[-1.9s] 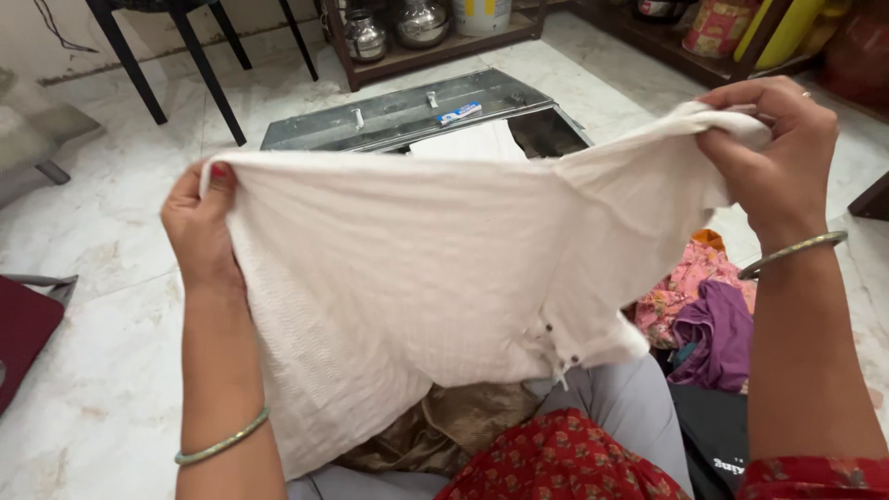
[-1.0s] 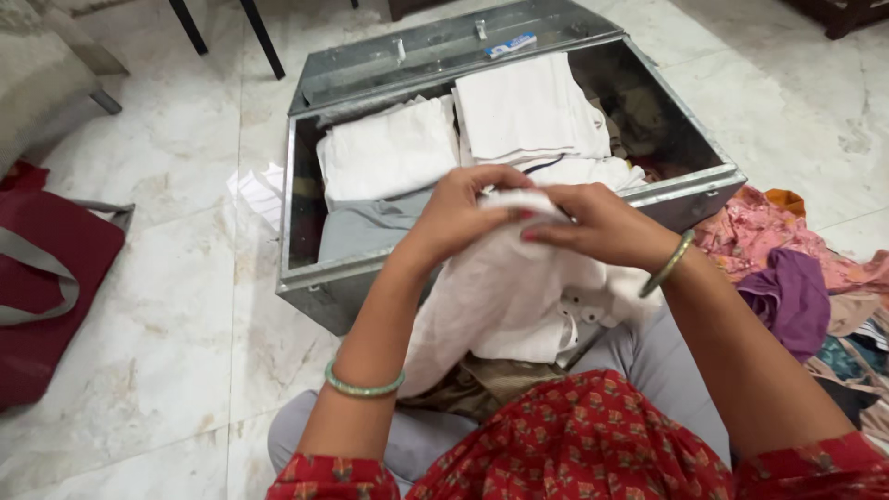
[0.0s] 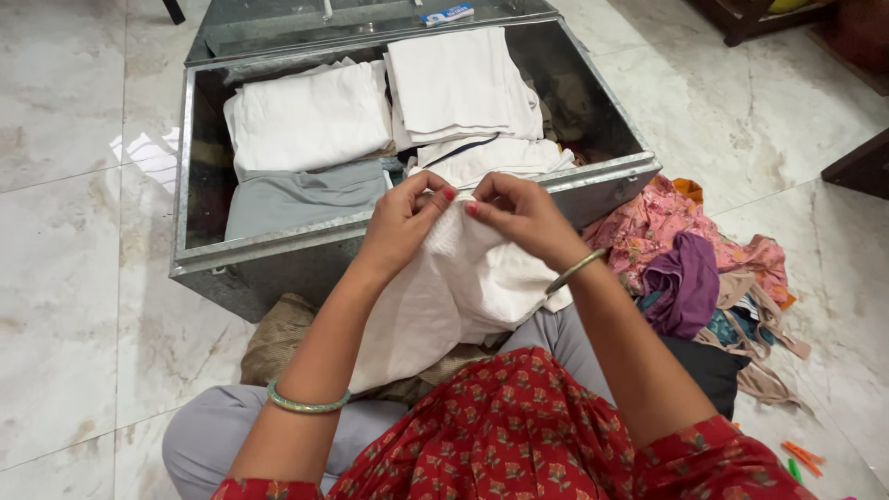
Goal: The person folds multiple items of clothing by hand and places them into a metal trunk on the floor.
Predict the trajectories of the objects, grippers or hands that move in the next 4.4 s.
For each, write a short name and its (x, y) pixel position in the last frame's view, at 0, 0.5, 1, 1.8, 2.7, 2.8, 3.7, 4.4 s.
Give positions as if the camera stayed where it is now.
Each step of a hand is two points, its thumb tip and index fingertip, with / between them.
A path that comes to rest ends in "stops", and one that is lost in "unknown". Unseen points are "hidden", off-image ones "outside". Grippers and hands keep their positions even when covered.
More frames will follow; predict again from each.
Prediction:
white buttoned shirt: (456, 278) (471, 327) (463, 323) (464, 317) (438, 332) (433, 329) (567, 273) (588, 268)
left hand: (455, 200)/(448, 199) (462, 295)/(465, 292) (454, 379)/(453, 369) (442, 383)/(446, 369) (486, 316)/(484, 311) (493, 311)/(490, 306) (410, 294)/(401, 283) (422, 302)/(428, 285)
right hand: (468, 210)/(476, 214) (491, 223)/(495, 238) (481, 352)/(485, 343) (534, 358)/(513, 349) (504, 323)/(499, 317) (503, 317)/(501, 306) (873, 122)/(863, 124) (868, 156)/(860, 158)

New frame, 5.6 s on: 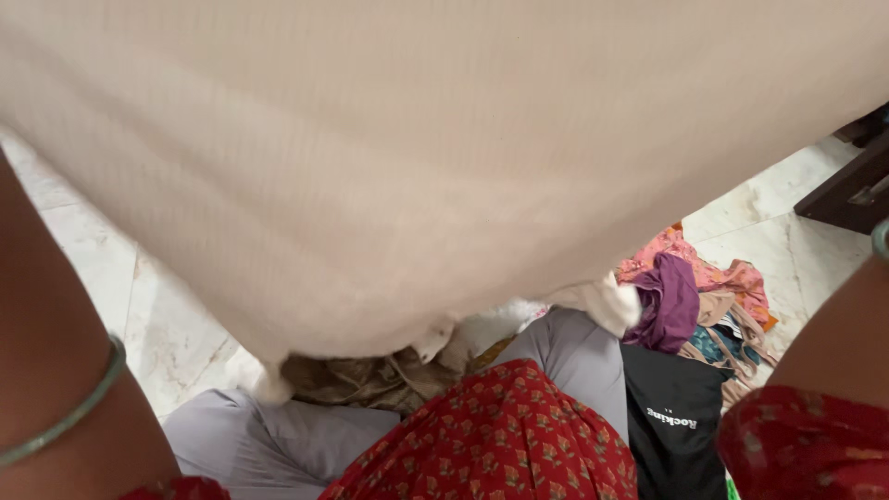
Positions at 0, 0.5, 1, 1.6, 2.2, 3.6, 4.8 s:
white buttoned shirt: hidden (449, 384) (458, 352) (456, 374) (439, 331) (431, 253) (451, 274)

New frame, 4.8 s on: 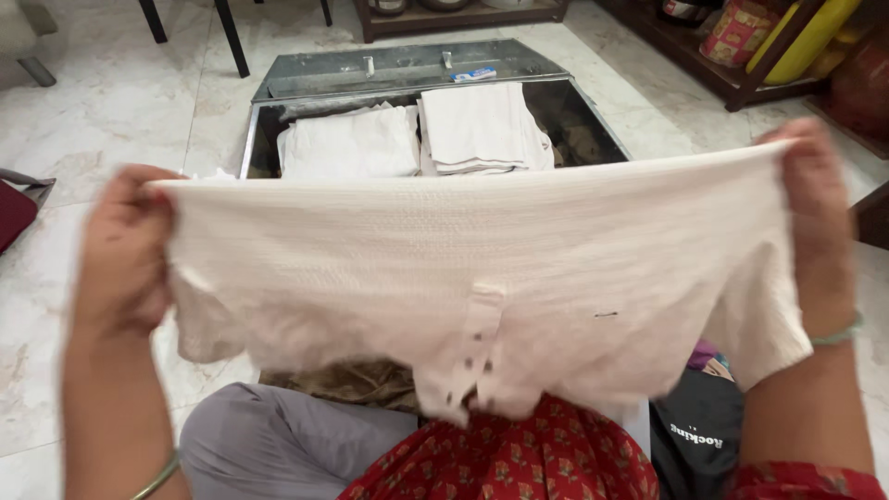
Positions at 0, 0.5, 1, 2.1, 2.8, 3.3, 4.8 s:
white buttoned shirt: (479, 271) (481, 271) (472, 295) (598, 315) (576, 398) (583, 405) (599, 412)
left hand: (179, 194)/(177, 192) (444, 194)/(433, 194) (488, 208)/(486, 187) (503, 349)/(514, 334) (494, 395)/(470, 393) (506, 373)/(491, 349) (532, 376)/(549, 392)
right hand: (770, 154)/(760, 167) (545, 201)/(541, 188) (529, 187)/(531, 170) (732, 385)/(711, 349) (528, 478)/(502, 429) (563, 491)/(524, 456) (642, 367)/(627, 358)

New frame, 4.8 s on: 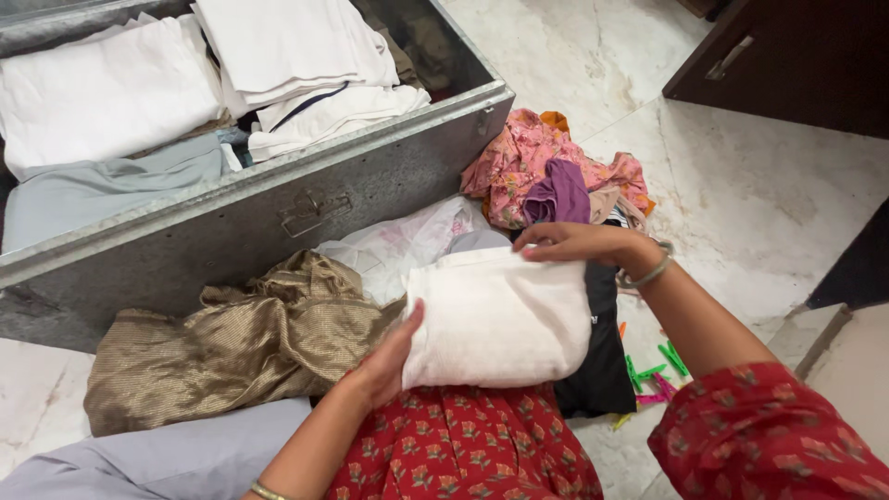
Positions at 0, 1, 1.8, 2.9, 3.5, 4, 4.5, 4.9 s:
white buttoned shirt: (497, 319) (492, 291) (516, 299) (328, 5) (334, 51) stops
grey and white folded clothes bundle: (114, 192) (114, 192) (114, 192) (114, 192) (64, 185) (77, 184) (72, 188) (63, 186)
left hand: (422, 307)/(446, 313) (426, 263)/(399, 246) (489, 305)/(425, 266) (280, 160)/(220, 127) (101, 183)/(57, 140) (195, 178)/(197, 142) (191, 180)/(120, 113) (168, 185)/(143, 109)
right hand: (530, 262)/(516, 254) (564, 228)/(575, 192) (550, 275)/(567, 282) (389, 12)/outside (369, 43)/(348, 32) stops

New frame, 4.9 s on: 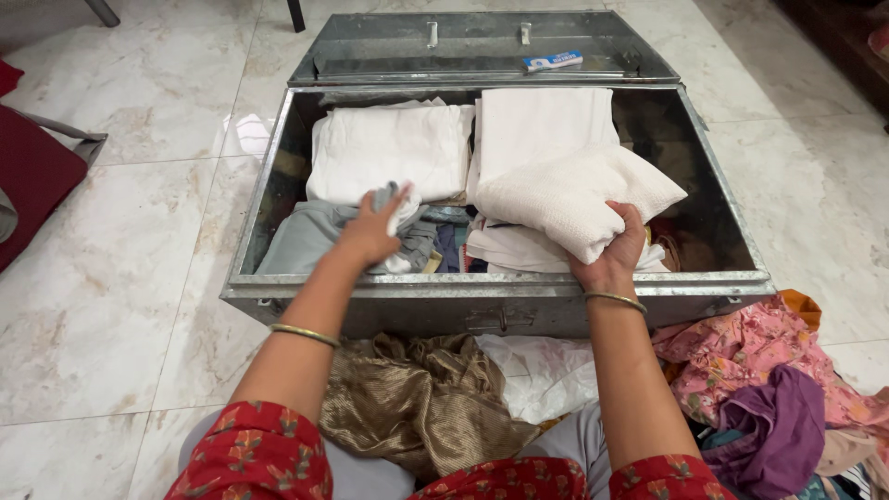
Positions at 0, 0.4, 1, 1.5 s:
grey and white folded clothes bundle: (333, 239) (339, 239) (320, 241) (313, 234)
left hand: (392, 249)/(404, 186) (439, 268)/(417, 217) (364, 234)/(381, 225) (349, 229)/(354, 205)

